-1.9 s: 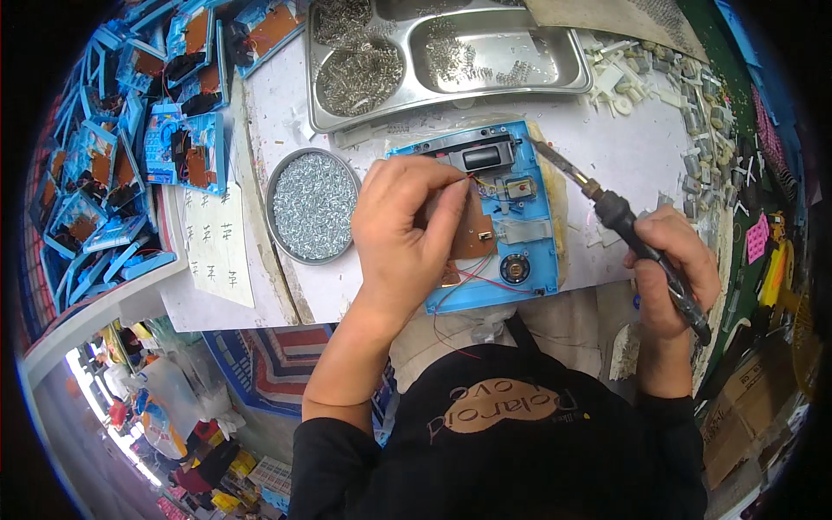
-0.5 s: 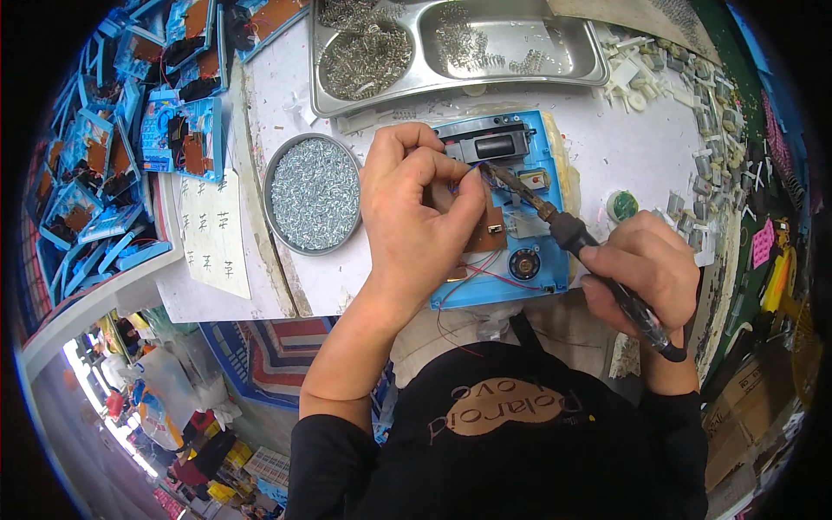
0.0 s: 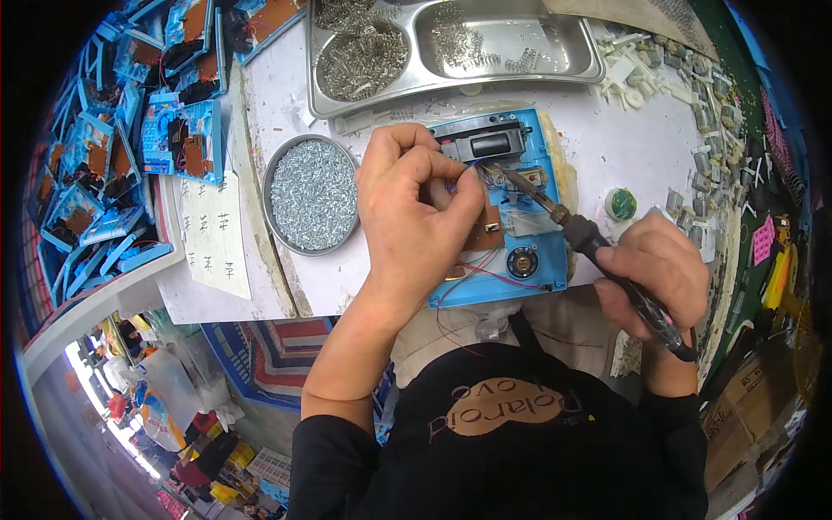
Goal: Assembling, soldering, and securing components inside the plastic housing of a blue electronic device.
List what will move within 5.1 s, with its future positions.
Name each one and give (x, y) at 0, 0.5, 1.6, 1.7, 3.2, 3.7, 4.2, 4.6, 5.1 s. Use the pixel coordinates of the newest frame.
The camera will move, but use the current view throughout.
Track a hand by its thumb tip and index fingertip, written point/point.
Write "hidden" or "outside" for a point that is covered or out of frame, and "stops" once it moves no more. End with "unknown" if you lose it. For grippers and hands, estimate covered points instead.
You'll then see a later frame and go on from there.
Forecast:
black-handled soldering iron: (593, 247) (616, 240) (634, 223) (631, 228) (578, 227) (582, 229) (605, 245) (592, 241) (577, 230)
right hand: (594, 272)/(605, 250) (619, 278)/(633, 243) (620, 255)/(640, 233) (623, 259)/(638, 241) (574, 242)/(584, 220) (579, 246)/(590, 226) (601, 260)/(612, 243) (589, 257)/(601, 238) (578, 244)/(582, 225)

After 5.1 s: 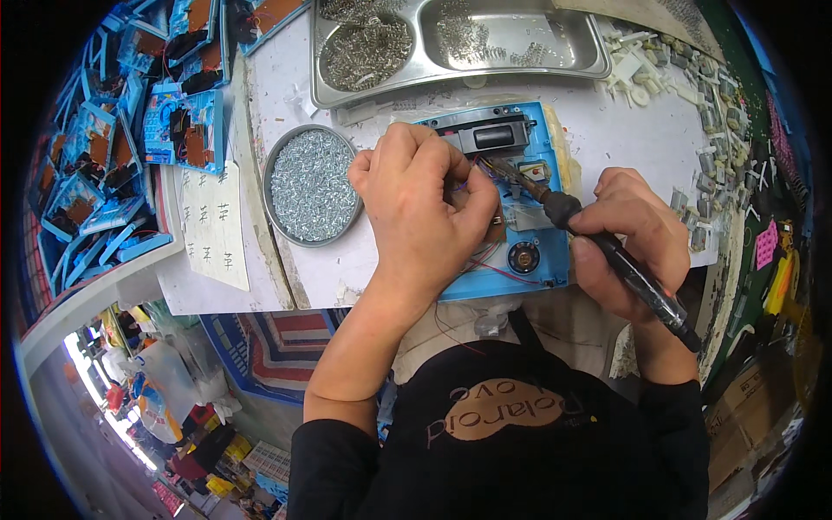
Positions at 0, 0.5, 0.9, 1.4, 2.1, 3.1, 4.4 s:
black-handled soldering iron: (581, 225) (583, 224) (586, 227) (610, 237) (615, 237) (580, 151) (624, 287)
right hand: (581, 240)/(586, 220) (582, 238)/(588, 218) (580, 241)/(592, 222) (606, 253)/(619, 236) (611, 253)/(624, 234) (556, 207)/(576, 145) (618, 296)/(621, 275)

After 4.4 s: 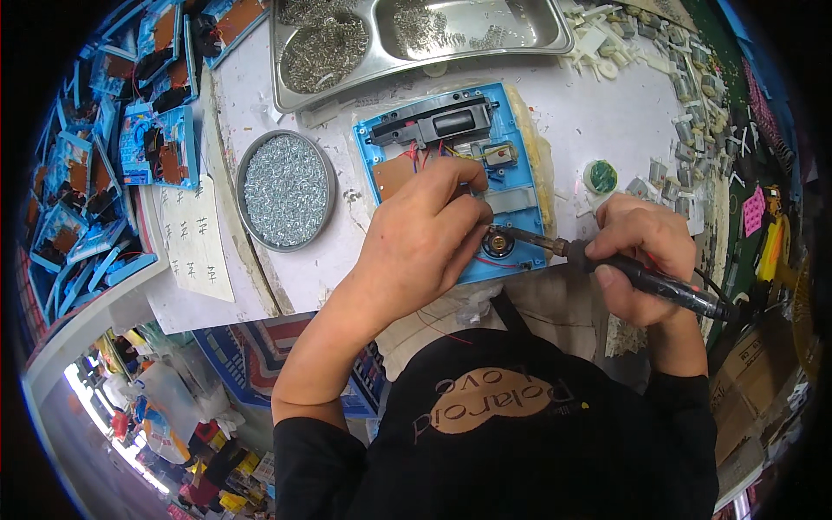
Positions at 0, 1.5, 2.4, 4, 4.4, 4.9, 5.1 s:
black-handled soldering iron: (605, 263) (612, 266) (813, 308) hidden hidden hidden hidden
left hand: (474, 229)/(481, 215) (482, 242)/(483, 228) (449, 240)/(471, 224) (459, 209)/(472, 159) (468, 211)/(475, 160) (475, 211)/(479, 159) (467, 209)/(474, 158)
right hand: (599, 272)/(600, 251) (597, 269)/(600, 251) (798, 287)/(799, 280) (492, 154)/(511, 146) (498, 153)/(514, 148) (499, 156)/(517, 152) (500, 157)/(509, 150)

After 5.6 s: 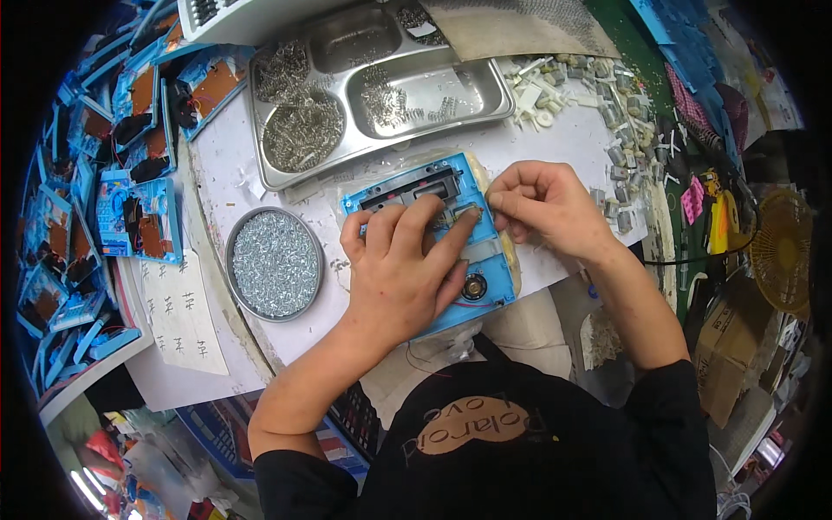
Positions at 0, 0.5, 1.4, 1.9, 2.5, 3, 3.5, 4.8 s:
blue plastic back cover: hidden hidden hidden (685, 32) hidden (382, 175) (433, 244) (427, 247)
left hand: (451, 264)/(472, 219) (441, 256)/(449, 225) (431, 299)/(448, 273) (427, 301)/(449, 277) (438, 289)/(440, 248) (374, 246)/(362, 198) (416, 287)/(352, 224) (434, 314)/(431, 255)
right hand: (490, 200)/(491, 206) (480, 211)/(485, 211) (464, 209)/(476, 199) (631, 33)/(637, 31) (744, 56)/(735, 42) (522, 188)/(503, 113) (506, 284)/(503, 213) (478, 196)/(482, 183)

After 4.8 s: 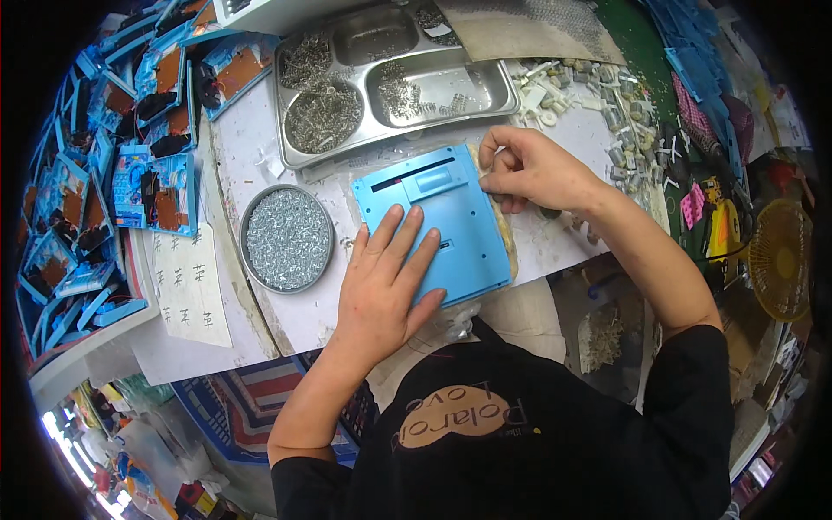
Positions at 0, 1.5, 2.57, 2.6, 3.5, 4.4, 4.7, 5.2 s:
left hand: (436, 291)/(436, 232) (262, 235)/(254, 243) (371, 199)/(349, 207) (372, 198)/(349, 206) (376, 194)/(351, 201) (487, 257)/(479, 248) (476, 271)/(468, 251) (268, 250)/(263, 254)
right hand: (483, 182)/(487, 170) (281, 197)/(287, 187) (462, 142)/(455, 133) (462, 141)/(455, 133) (519, 186)/(520, 179) (515, 201)/(512, 177) (517, 170)/(511, 143) outside

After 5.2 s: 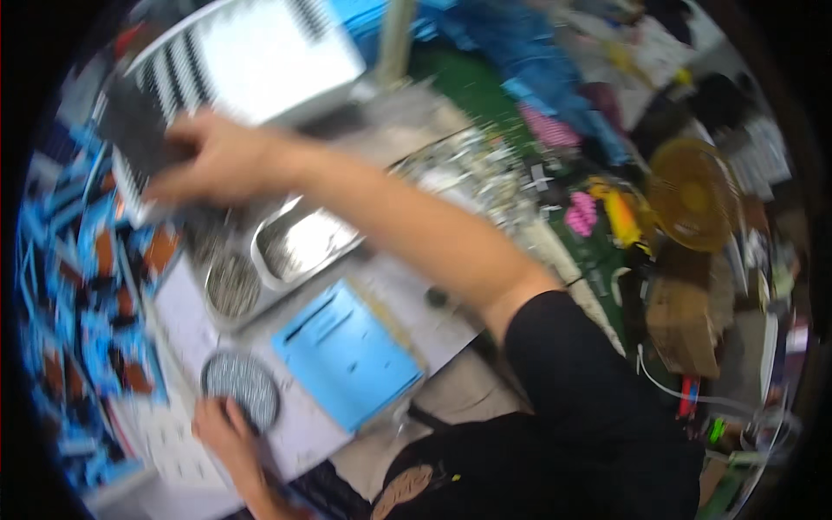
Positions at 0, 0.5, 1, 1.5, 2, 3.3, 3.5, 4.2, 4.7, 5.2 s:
gray electric screwdriver: (153, 146) (240, 281) (222, 330) (248, 272) (536, 214) (526, 339) (517, 328) (482, 168) (444, 141) (459, 304)
left hand: (233, 400)/(229, 403) (304, 404)/(294, 394) (319, 399)/(313, 388) (233, 386)/(216, 379) (219, 376)/(216, 378) (370, 384)/(364, 380) (370, 384)/(365, 377) (371, 385)/(368, 373) (369, 384)/(364, 372) (354, 389)/(342, 385)
right hand: (159, 200)/(170, 172) (264, 395)/(239, 360) (267, 436)/(245, 406) (264, 371)/(247, 320) (406, 356)/(371, 279) (397, 410)/(401, 376) (396, 398)/(396, 375) (343, 272)/(343, 252) (319, 277)/(283, 247) (312, 441)/(286, 385)

